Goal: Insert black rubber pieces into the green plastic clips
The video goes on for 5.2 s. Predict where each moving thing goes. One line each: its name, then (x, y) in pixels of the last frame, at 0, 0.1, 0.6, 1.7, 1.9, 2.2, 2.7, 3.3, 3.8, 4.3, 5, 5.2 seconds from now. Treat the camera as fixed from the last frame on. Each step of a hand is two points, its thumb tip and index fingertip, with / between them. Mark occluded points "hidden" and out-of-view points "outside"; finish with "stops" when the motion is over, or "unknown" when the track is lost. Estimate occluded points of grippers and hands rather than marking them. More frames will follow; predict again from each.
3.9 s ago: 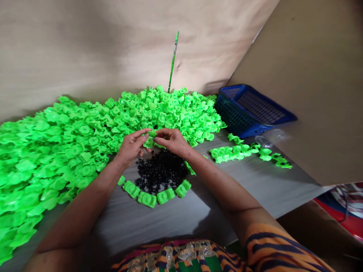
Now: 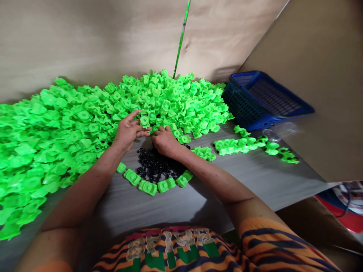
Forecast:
green plastic clip: (145, 120) (144, 119) (149, 121) (152, 122) (152, 122) (151, 121) (151, 122) (147, 120) (145, 123) (149, 131) (149, 133) (151, 134)
left hand: (145, 127)/(141, 109) (145, 127)/(141, 108) (148, 130)/(146, 110) (155, 127)/(151, 111) (154, 127)/(151, 111) (155, 127)/(150, 112) (152, 128)/(149, 113) (149, 122)/(144, 111) (148, 125)/(145, 114) (150, 130)/(149, 120) (149, 135)/(151, 127) (151, 136)/(153, 129)
right hand: (155, 142)/(153, 142) (155, 141)/(153, 142) (158, 125)/(160, 130) (157, 126)/(157, 130) (156, 126)/(157, 129) (153, 127)/(157, 129) (155, 128)/(157, 131) (166, 119)/(164, 122) (166, 139)/(162, 140) (162, 137)/(158, 139) stops

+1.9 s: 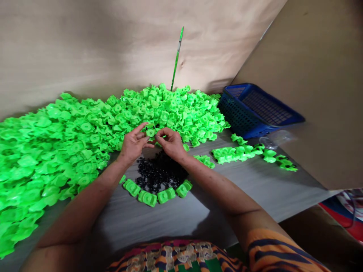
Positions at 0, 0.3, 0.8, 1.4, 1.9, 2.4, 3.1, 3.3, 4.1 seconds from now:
green plastic clip: (151, 132) (151, 132) (150, 133) (146, 131) (144, 133) (148, 140) (148, 143) stops
left hand: (153, 137)/(150, 122) (154, 137)/(149, 123) (151, 138)/(148, 124) (148, 133)/(144, 122) (147, 136)/(145, 124) (150, 140)/(149, 131) (149, 144)/(150, 137) (150, 146)/(152, 139) (150, 147)/(153, 142)
right hand: (155, 136)/(156, 139) (152, 137)/(156, 139) (154, 138)/(156, 141) (164, 130)/(163, 132) (165, 149)/(161, 150) (160, 147)/(157, 148) stops

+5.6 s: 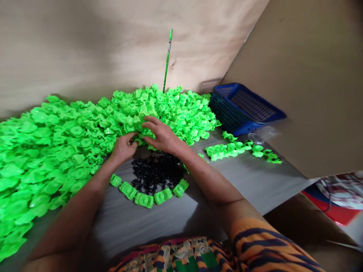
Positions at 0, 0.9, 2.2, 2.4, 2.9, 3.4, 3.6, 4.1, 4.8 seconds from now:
green plastic clip: hidden (131, 132) (124, 127) (125, 128) (130, 130) (137, 130) (138, 128) (140, 129) (141, 130)
right hand: (143, 136)/(138, 127) (156, 144)/(148, 145) (146, 147)/(145, 150) (147, 152)/(145, 154) (151, 147)/(147, 149) (148, 127)/(148, 131) (147, 126)/(148, 129) (144, 133)/(141, 132) (141, 134)/(140, 131)

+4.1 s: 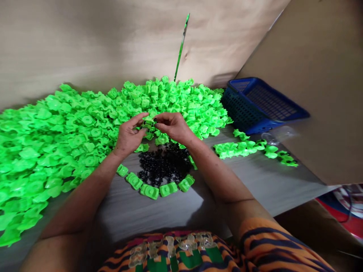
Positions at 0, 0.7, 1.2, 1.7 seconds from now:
left hand: (147, 129)/(148, 115) (152, 127)/(151, 117) (153, 126)/(150, 122) (149, 130)/(150, 122)

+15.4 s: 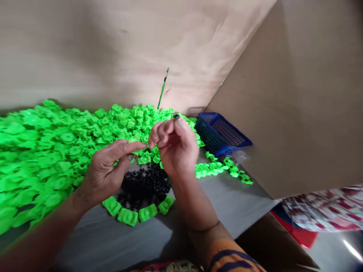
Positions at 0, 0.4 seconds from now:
green plastic clip: (142, 151) (127, 143)
left hand: (132, 153)/(147, 146) (131, 146)/(129, 134)

